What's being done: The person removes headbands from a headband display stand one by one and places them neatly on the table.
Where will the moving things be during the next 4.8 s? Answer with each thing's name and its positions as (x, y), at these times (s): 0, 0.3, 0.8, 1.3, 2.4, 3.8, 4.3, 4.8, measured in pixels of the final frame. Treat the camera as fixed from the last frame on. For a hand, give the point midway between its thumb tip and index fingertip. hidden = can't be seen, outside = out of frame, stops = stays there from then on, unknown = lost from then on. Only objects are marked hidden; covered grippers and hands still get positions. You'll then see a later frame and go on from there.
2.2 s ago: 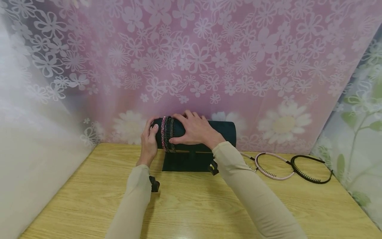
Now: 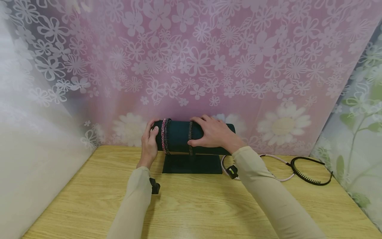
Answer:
dark gray-brown beaded toothed headband: (190, 137) (193, 137) (195, 137) (199, 137) (208, 138) (220, 138) (223, 138) (226, 138)
right hand: (193, 131) (196, 130) (199, 131) (202, 131) (211, 132) (222, 133) (226, 133) (228, 133)

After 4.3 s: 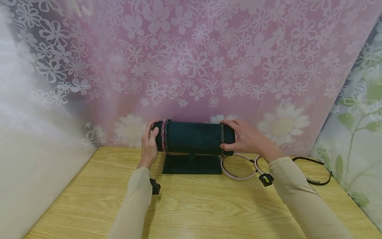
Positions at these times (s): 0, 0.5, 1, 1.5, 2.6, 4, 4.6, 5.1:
dark gray-brown beaded toothed headband: (223, 139) (225, 139) (229, 139) (229, 139) (233, 138) (244, 139) (260, 145) (272, 155)
right hand: (225, 134) (227, 134) (230, 133) (232, 135) (238, 142) (252, 142) (267, 155) (279, 167)

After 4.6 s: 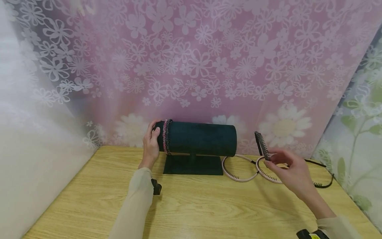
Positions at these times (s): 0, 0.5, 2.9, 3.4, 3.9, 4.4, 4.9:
dark gray-brown beaded toothed headband: (263, 146) (274, 157) hidden hidden (338, 208) stops
right hand: (269, 156) (281, 169) unknown

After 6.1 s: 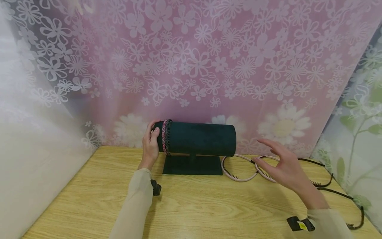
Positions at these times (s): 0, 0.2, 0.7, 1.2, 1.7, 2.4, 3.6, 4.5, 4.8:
right hand: (258, 149) (254, 146) (240, 138) (222, 134) (206, 130) (185, 124) (172, 125) (173, 128) (174, 129)

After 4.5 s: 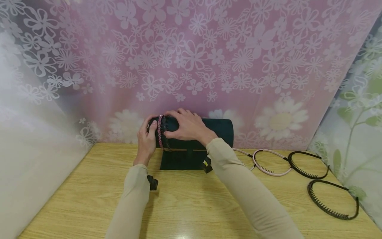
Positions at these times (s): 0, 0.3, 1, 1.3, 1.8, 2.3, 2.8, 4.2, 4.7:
black beaded toothed headband: (165, 133) (167, 133) (167, 133) (168, 133) (170, 133) (174, 133) (178, 133) (187, 134) (191, 134)
right hand: (169, 124) (170, 125) (171, 126) (172, 126) (173, 126) (177, 125) (182, 125) (191, 126) (194, 127)

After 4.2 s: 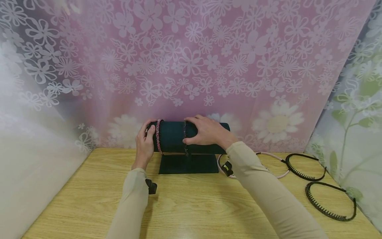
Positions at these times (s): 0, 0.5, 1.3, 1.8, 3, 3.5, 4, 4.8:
black beaded toothed headband: (185, 137) (189, 138) (194, 138) (198, 138) (206, 138) (209, 139) (213, 139) (219, 139)
right hand: (188, 130) (192, 130) (196, 131) (200, 131) (209, 131) unknown

